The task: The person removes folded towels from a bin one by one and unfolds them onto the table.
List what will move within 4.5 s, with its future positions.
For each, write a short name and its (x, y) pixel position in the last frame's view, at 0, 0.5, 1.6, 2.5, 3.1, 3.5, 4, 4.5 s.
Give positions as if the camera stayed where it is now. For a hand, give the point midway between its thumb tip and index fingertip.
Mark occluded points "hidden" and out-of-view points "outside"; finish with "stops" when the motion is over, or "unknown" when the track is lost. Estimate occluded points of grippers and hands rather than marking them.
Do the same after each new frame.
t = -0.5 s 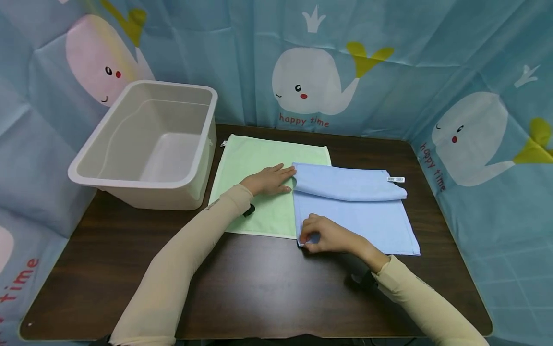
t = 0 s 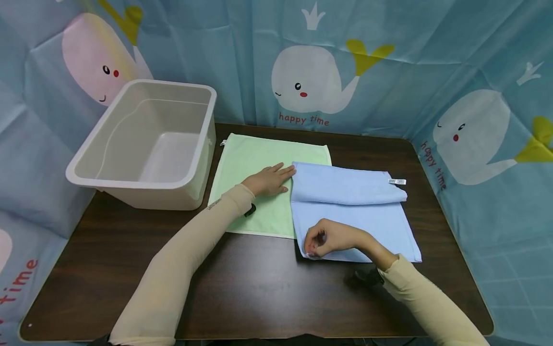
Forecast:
right hand: (304, 255) (302, 267) (382, 178) (385, 176) (384, 164) (382, 160) (400, 189) (403, 223)

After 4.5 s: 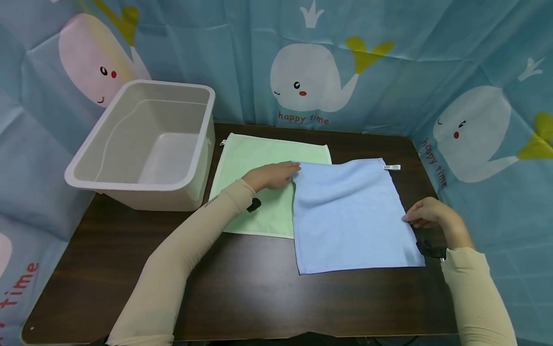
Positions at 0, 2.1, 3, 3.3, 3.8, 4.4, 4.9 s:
light blue towel: (353, 216) (362, 219) (361, 219) (359, 218) (362, 214) stops
right hand: (403, 222) (431, 245) (387, 166) (385, 169) (396, 160) (394, 167) (401, 163)

